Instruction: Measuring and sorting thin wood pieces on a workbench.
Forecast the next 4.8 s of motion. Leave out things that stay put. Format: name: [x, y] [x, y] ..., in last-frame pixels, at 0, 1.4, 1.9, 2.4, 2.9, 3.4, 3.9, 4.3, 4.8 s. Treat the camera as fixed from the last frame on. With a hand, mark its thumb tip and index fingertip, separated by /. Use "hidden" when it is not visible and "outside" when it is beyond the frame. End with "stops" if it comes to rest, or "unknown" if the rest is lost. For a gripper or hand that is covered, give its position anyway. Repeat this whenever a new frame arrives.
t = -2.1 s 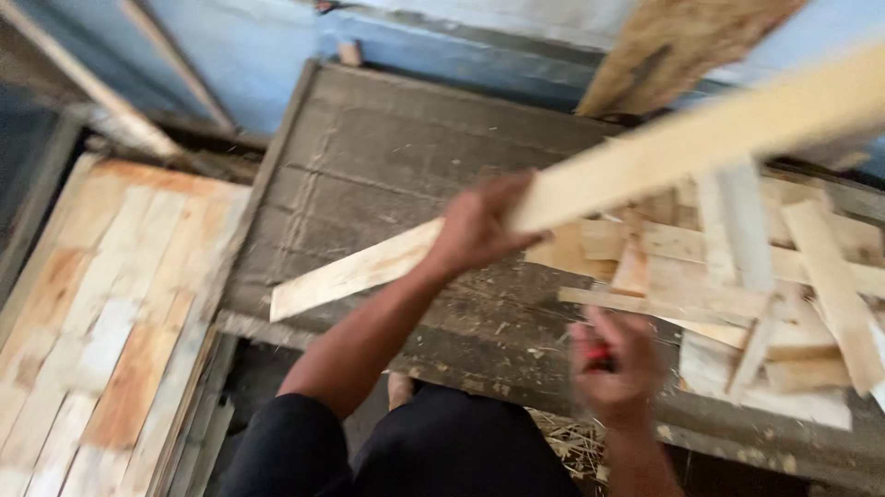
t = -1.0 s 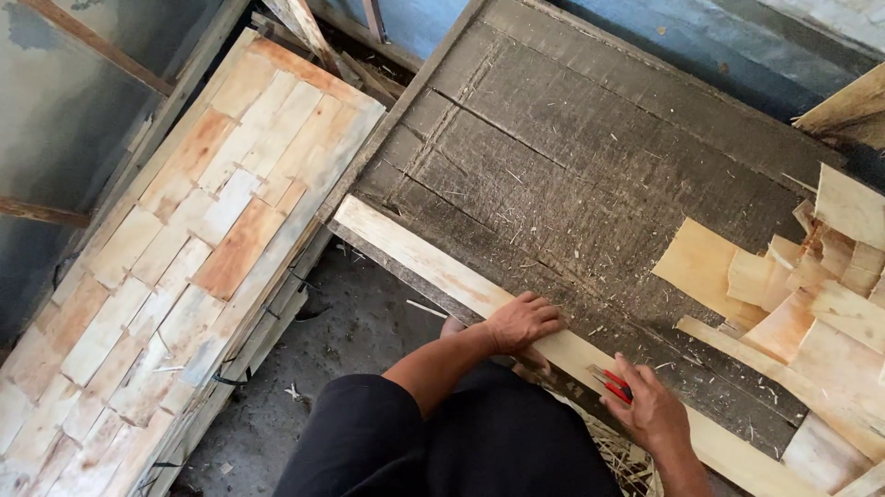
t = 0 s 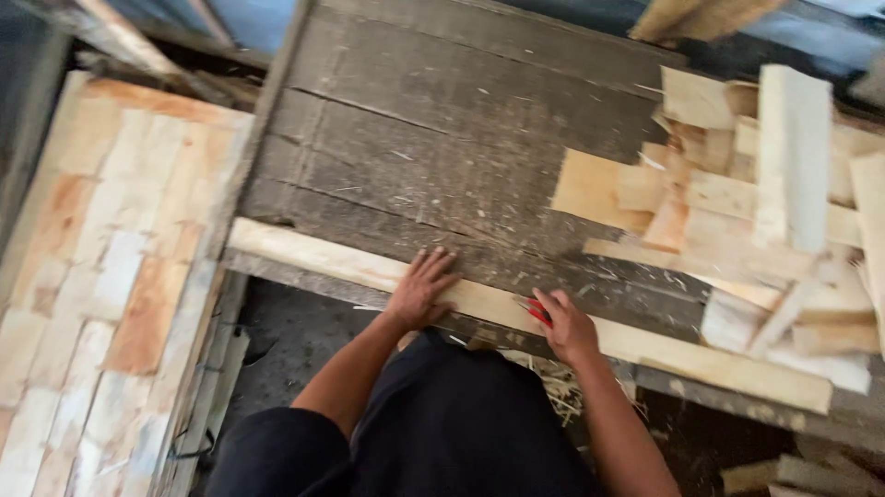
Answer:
long pale wood strip: [505, 306] [515, 324] stops
red utility knife: [536, 311] [774, 334] [798, 217] [798, 279] [728, 396] [714, 378] [711, 344] [663, 211] [651, 155]
long orange-tan wood strip: [841, 225] [841, 225] [841, 225] [841, 225] outside outside [677, 144] [660, 147] [623, 138]
short wide whitish wood piece: [792, 159] [792, 159] [803, 138] [797, 184] [783, 311] [767, 304] [764, 296] [746, 301] [746, 301]
short peach wood piece: [873, 235] [873, 235] [873, 235] [873, 235] [873, 235] outside [827, 269] stops
left hand: [457, 311]/[461, 275] [456, 297]/[455, 270] [480, 283]/[467, 263] [571, 235]/[552, 221] [679, 186]/[671, 169] [665, 122]/[670, 117] [396, 63]/[390, 51] [343, 112]/[345, 100] [331, 116]/[343, 122]
right hand: [537, 323]/[537, 291] [757, 324]/[752, 334] [777, 214]/[801, 214] [794, 251]/[803, 258] [735, 376]/[738, 378] [712, 361]/[723, 371] [702, 337]/[726, 347] [648, 206]/[664, 190] [633, 149]/[647, 132]

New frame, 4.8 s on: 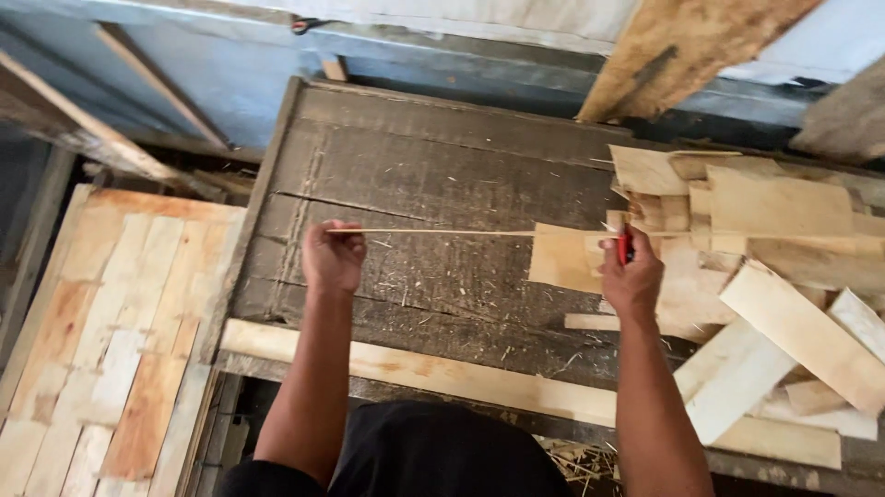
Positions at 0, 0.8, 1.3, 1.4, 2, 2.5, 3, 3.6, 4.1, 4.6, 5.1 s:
red utility knife: [624, 244] [559, 241] [528, 239] [536, 238] [564, 232] [617, 195] [653, 139] [641, 180] [630, 214] [638, 226] [640, 227]
long orange-tan wood strip: [595, 233] [568, 233] [533, 233] [535, 229] [512, 194] [550, 157] [578, 157] [549, 168] [509, 145] [497, 140] [498, 133]
left hand: [325, 222]/[336, 228] [329, 233]/[376, 220] [380, 220]/[387, 221] [377, 219]/[385, 219] [374, 191]/[380, 183] [338, 149]/[346, 149] [365, 141]/[375, 145] [359, 153]/[369, 156] [377, 154]/[383, 156] [391, 134]/[396, 137] [399, 130]/[397, 149]
right hand: [607, 240]/[618, 223] [546, 238]/[555, 238] [521, 239]/[529, 226] [527, 238]/[535, 225] [557, 227]/[576, 204] [625, 204]/[631, 167] [640, 160]/[649, 140] [637, 181]/[654, 172] [618, 213]/[635, 214] [626, 230]/[657, 226] [629, 232]/[659, 224]

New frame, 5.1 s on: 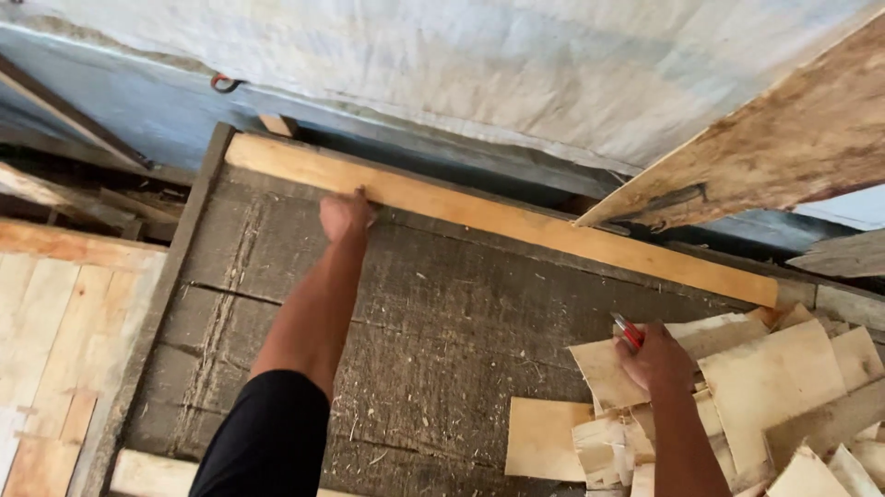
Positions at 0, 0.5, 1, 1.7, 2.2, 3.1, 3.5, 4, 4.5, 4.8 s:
red utility knife: [631, 334] [633, 330] [634, 335] [631, 327] [627, 324] [633, 331] [632, 329] [615, 390] outside outside
long orange-tan wood strip: [484, 214] [483, 209] [485, 217] [490, 213] [496, 212] [492, 214] [497, 213] [504, 195] stops
left hand: [365, 191]/[361, 212] [444, 240]/[480, 219] [447, 225]/[468, 202] [436, 226]/[458, 199] [419, 226]/[438, 197] [426, 216]/[428, 193] [411, 219]/[428, 197] [449, 314]/[430, 267] outside/[460, 451] outside/[454, 451]
right hand: [619, 341]/[650, 331] [624, 340]/[655, 315] [625, 337]/[661, 319] [621, 336]/[652, 318] [619, 333]/[648, 309] [620, 341]/[651, 316] [624, 337]/[657, 318] [611, 381]/[632, 368] outside outside

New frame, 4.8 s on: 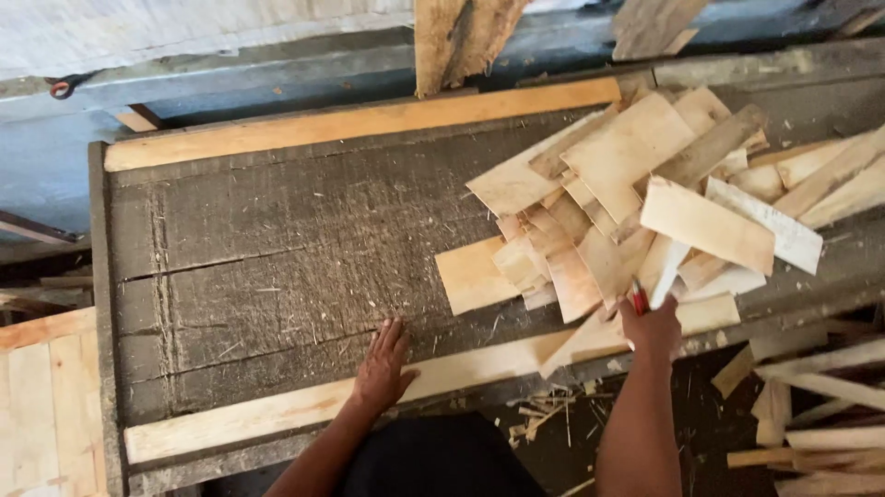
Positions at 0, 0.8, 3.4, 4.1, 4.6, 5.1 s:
red utility knife: [637, 300] [634, 197] hidden [480, 270] [436, 278] [348, 290]
medium brown wood strip: [705, 152] [724, 147] hidden [251, 309] [252, 316] [282, 269]
left hand: [417, 373]/[406, 331] [421, 373]/[407, 331] [307, 304]/[296, 273] [254, 329]/[230, 287] [244, 338]/[252, 336] [287, 360]/[283, 334]
right hand: [621, 300]/[671, 296] [646, 210]/[645, 188] unknown

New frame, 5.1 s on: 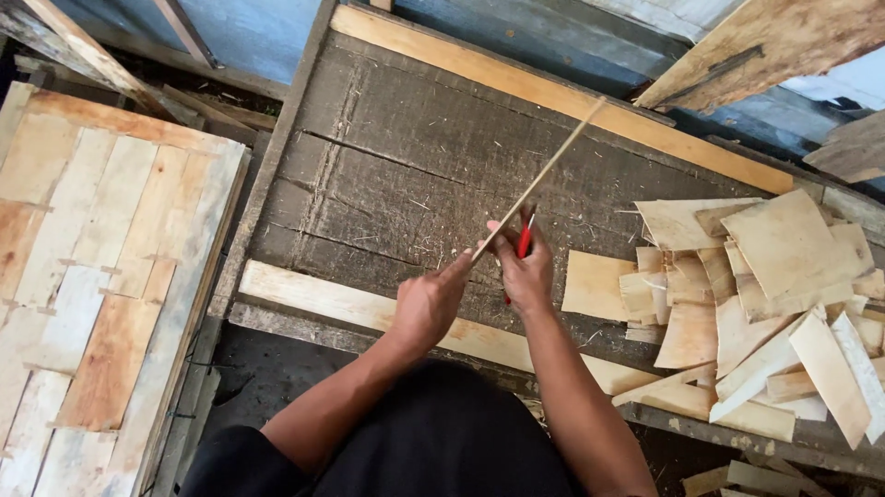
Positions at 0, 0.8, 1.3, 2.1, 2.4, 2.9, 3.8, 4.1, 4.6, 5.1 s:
red utility knife: [524, 242] [515, 189] [424, 177] [346, 146] [348, 144] [334, 163] [339, 165] [340, 165] [338, 169] [361, 195]
medium brown wood strip: [526, 196] [469, 180] [364, 159] [295, 132] [293, 129] [288, 133] [301, 125] stops
left hand: [464, 275]/[470, 251] [426, 284]/[442, 277] [321, 291]/[331, 284] [281, 271]/[289, 271] [277, 265]/[287, 262] [271, 266]/[279, 263] [338, 298]/[325, 266] [336, 297]/[322, 267] [327, 293]/[320, 265] [327, 293]/[320, 267]
right hand: [499, 235]/[515, 213] [503, 167]/[504, 150] [402, 171]/[419, 156] [328, 160]/[344, 136] [332, 159]/[344, 138] [319, 179]/[336, 140] [324, 182]/[336, 168] [327, 183]/[338, 170] [327, 185]/[338, 171] [350, 206]/[366, 198]

